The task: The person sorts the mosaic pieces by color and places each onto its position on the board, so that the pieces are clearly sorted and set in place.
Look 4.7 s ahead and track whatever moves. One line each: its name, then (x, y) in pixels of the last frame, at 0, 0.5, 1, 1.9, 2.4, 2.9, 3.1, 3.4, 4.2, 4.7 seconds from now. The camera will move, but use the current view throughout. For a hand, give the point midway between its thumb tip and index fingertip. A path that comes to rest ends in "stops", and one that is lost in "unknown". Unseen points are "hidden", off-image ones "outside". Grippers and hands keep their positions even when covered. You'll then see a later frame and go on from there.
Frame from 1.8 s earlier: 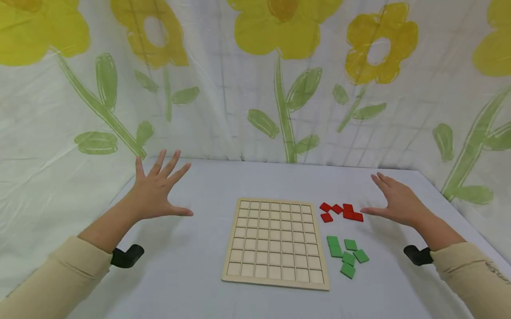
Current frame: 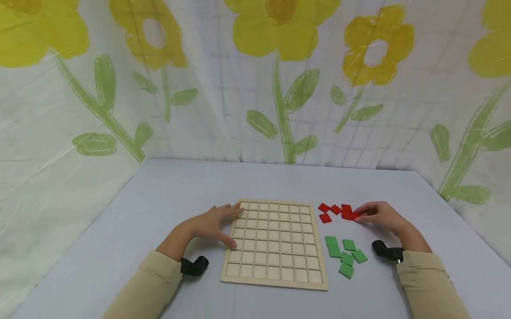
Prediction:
red square mosaic tile: (357, 216) (357, 216) (357, 216) (359, 216) (360, 212) (355, 206) (352, 206) (344, 207) (316, 204) (291, 207)
right hand: (351, 216) (352, 216) (352, 214) (356, 212) (356, 209) (350, 203) (347, 202) (339, 203) (312, 200) (287, 202)

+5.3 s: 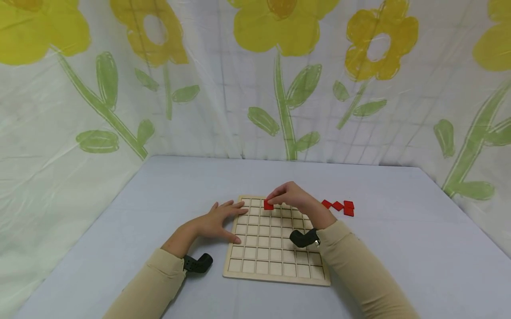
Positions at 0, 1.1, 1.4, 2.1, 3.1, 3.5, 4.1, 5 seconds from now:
red square mosaic tile: (268, 205) (243, 218) stops
right hand: (265, 201) (241, 214) (241, 215) (249, 211) (321, 202) (343, 198) (349, 209) (346, 213)

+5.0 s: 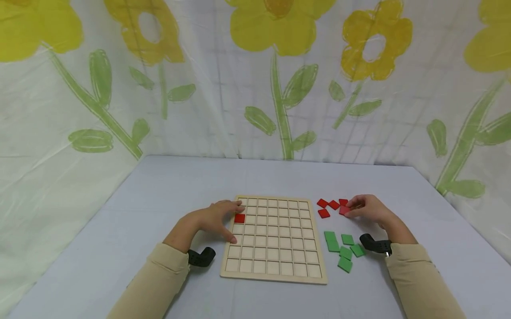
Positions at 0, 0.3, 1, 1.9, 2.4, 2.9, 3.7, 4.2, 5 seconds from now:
red square mosaic tile: (345, 211) (345, 212) (337, 207) (309, 205) (287, 207) (271, 210) (254, 216) (252, 218) (250, 218)
right hand: (342, 212) (344, 210) (333, 204) (306, 204) (285, 204) (268, 207) (252, 212) (249, 214) (247, 215)

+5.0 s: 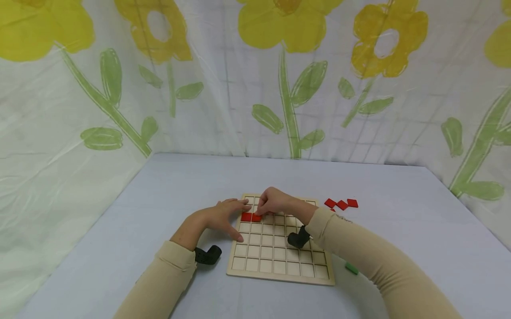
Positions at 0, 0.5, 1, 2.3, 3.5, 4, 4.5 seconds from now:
right hand: (254, 214) (253, 215) (250, 216) (281, 214) (323, 204) (339, 197) (346, 195)

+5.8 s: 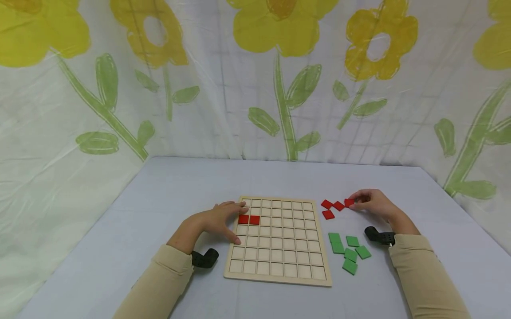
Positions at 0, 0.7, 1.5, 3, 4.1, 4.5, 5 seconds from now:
red square mosaic tile: (349, 203) (349, 203) (351, 200) (321, 197) (285, 211) (274, 214) (266, 215)
right hand: (347, 204) (346, 202) (347, 197) (320, 194) (282, 208) (272, 210) (264, 212)

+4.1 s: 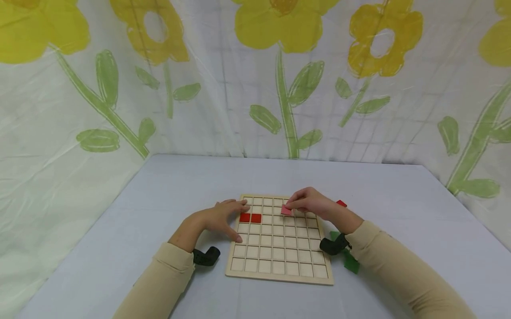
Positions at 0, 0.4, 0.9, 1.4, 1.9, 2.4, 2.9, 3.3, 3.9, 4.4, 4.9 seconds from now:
red square mosaic tile: (287, 210) (276, 212) (268, 214) (267, 217) stops
right hand: (283, 207) (274, 209) (265, 210) (263, 212) (263, 213) (264, 216) (263, 216) (263, 217) (268, 214) (279, 210) (293, 207)

